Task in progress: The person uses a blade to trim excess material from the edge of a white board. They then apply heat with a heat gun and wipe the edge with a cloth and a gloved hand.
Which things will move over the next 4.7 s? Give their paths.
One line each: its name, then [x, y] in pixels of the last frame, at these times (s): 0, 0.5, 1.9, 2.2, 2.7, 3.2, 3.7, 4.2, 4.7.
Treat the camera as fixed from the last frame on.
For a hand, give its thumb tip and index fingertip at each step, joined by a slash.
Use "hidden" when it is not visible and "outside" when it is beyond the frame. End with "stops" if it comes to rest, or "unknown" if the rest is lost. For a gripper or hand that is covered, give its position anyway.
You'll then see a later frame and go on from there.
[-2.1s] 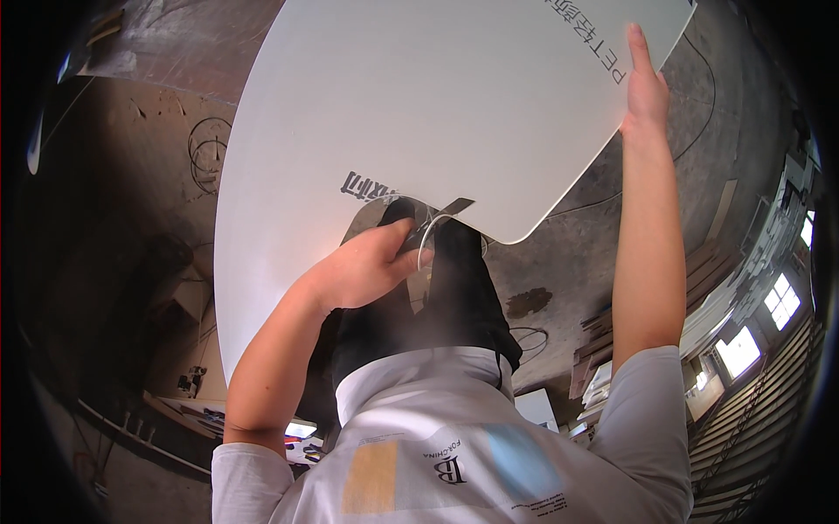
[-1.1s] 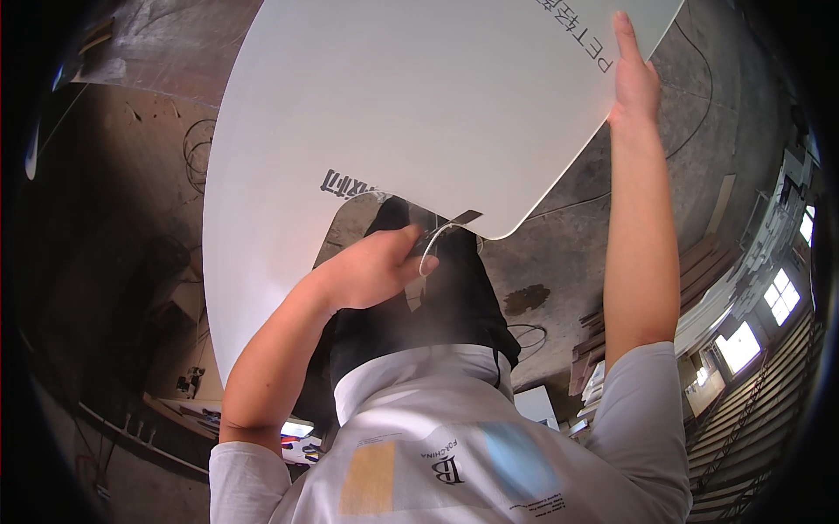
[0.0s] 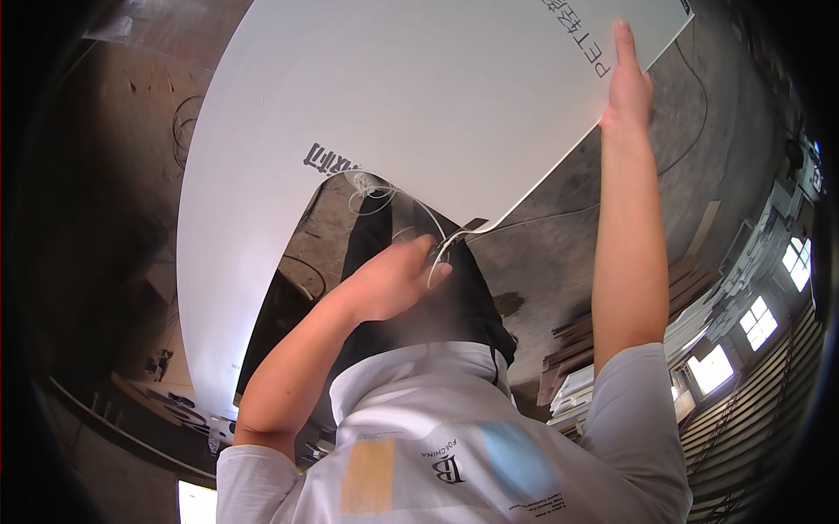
black utility knife: [452, 240] [467, 245] [493, 220] [501, 216] [539, 180] [586, 131] [623, 87] [645, 79] [664, 35]
left hand: [449, 267]/[427, 266] [481, 265]/[463, 264] [512, 237]/[504, 247] [517, 232]/[508, 241] [555, 199]/[543, 212] [599, 157]/[585, 170] [639, 104]/[625, 104] [665, 89]/[643, 72] [687, 77]/[668, 71]
right hand: [622, 25]/[607, 30] [621, 24]/[606, 35] outside outside [592, 6]/outside [585, 7]/outside [574, 9]/outside [561, 10]/outside [564, 17]/outside

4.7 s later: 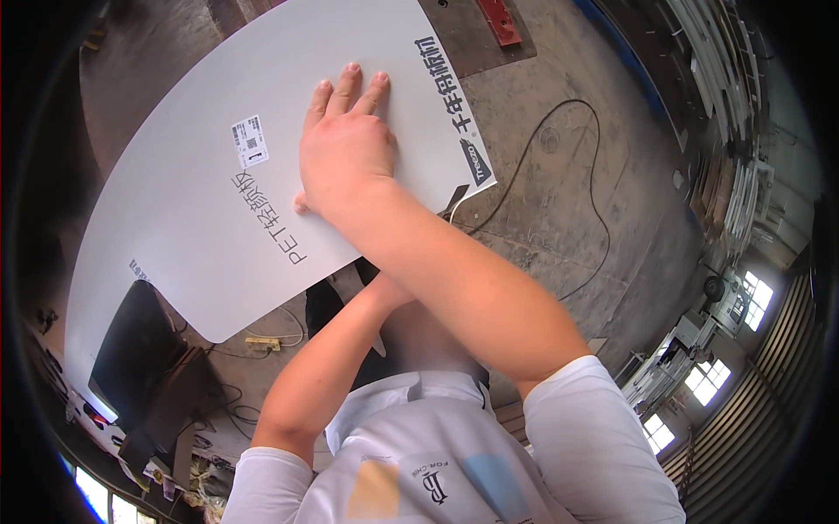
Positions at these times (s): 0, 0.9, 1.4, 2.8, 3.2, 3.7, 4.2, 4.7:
black utility knife: [450, 206] [471, 216] [343, 345] [213, 212] stops
orange heat gun: [94, 417] [94, 417] [94, 417] [94, 417] [94, 417] [99, 412] [131, 448] [180, 438]
left hand: [461, 253]/[452, 242] [471, 222]/[469, 224] [347, 347]/[352, 342] [178, 399]/[177, 391] [112, 412]/[114, 413] [110, 407]/[111, 411] [149, 436]/[149, 435] [195, 428]/[199, 424]
right hand: [317, 193]/[336, 81] [305, 196]/[326, 86] [343, 175]/[356, 77] [322, 100]/[350, 90] [176, 304]/[187, 293] [160, 357]/[165, 354] [82, 361]/[79, 356] [61, 344]/[56, 337]

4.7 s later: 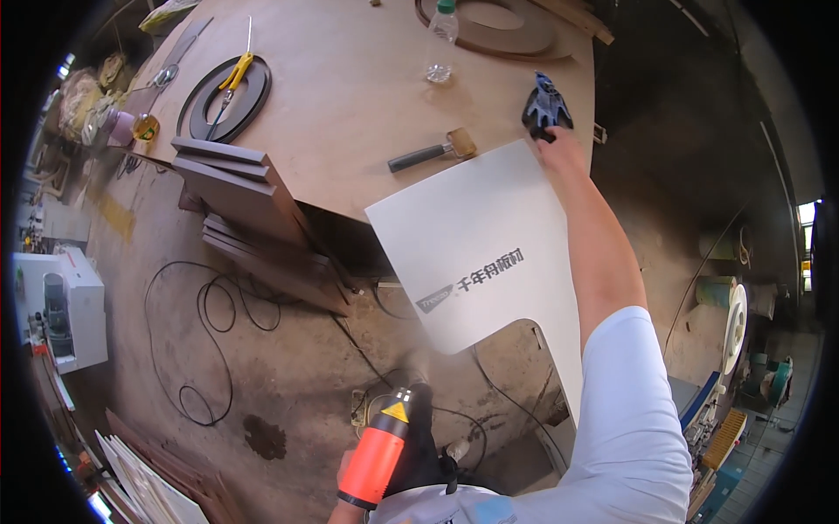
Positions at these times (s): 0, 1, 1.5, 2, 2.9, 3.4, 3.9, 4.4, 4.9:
orange heat gun: [375, 456] [534, 513] outside outside outside stops
blue and black work glove: [545, 107] outside outside outside stops
left hand: [379, 461]/[370, 452] [496, 500]/[507, 489] outside outside stops
right hand: [545, 140]/[553, 130] outside outside [609, 517]/[612, 516] [614, 519]/[612, 517] [613, 514]/[616, 514] [614, 508]/[628, 503] stops

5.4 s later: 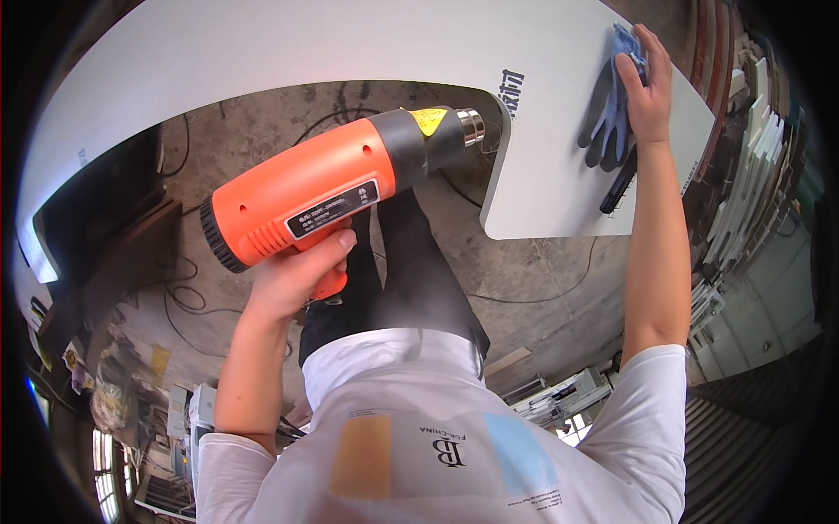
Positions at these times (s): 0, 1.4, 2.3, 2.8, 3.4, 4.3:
orange heat gun: [321, 186] [327, 187] [341, 192] [341, 193] [205, 172] [213, 3]
left hand: [350, 231]/[342, 220] [356, 244]/[352, 220] [359, 242]/[358, 216] [363, 237]/[356, 234] [257, 226]/[249, 181] [230, 88]/[158, 75]

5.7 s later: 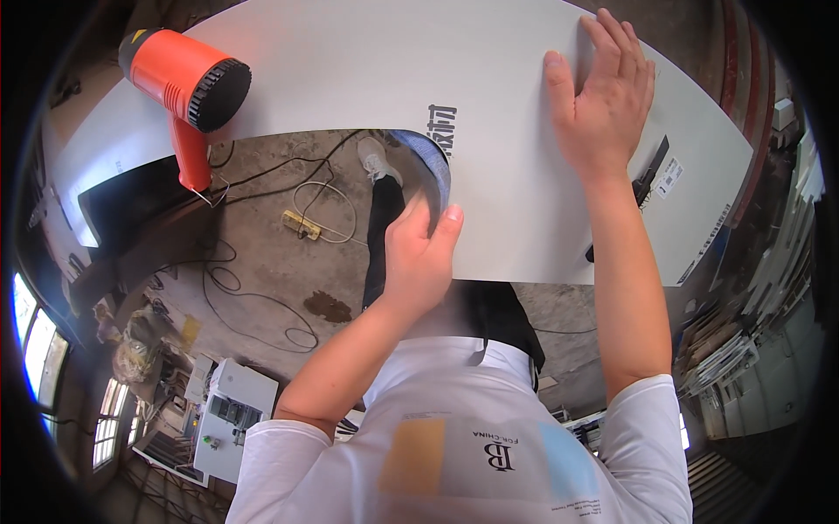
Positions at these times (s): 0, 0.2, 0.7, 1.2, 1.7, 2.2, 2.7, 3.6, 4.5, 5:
left hand: [452, 207]/[459, 195] [449, 203]/[460, 193] [441, 199]/[457, 192] [443, 208]/[455, 193] [444, 192]/[461, 182] [470, 199]/[471, 188] [474, 179]/[458, 180] [468, 182]/[452, 185] [455, 190]/[449, 189] [458, 193]/[455, 186]

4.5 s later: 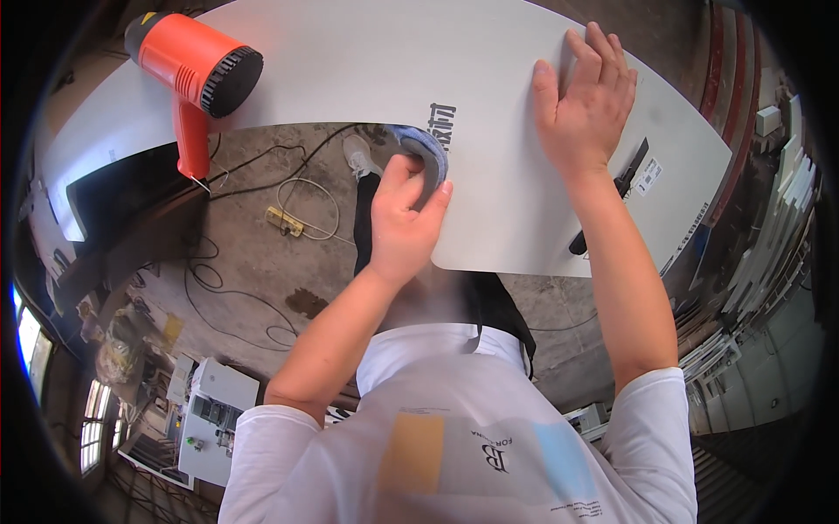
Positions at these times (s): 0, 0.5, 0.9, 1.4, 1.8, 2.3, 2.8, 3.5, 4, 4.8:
blue and black work glove: [426, 155] [430, 152] [430, 152] [440, 151] [440, 149] [379, 116] [462, 159] [397, 132] [466, 189] [453, 222]
left hand: [449, 184]/[444, 183] [452, 187]/[449, 181] [449, 188]/[442, 187] [450, 190]/[452, 181] [445, 188]/[455, 177] [371, 165]/[380, 132] [413, 183]/[451, 159] [395, 178]/[385, 151] [435, 214]/[456, 196] [420, 242]/[428, 223]

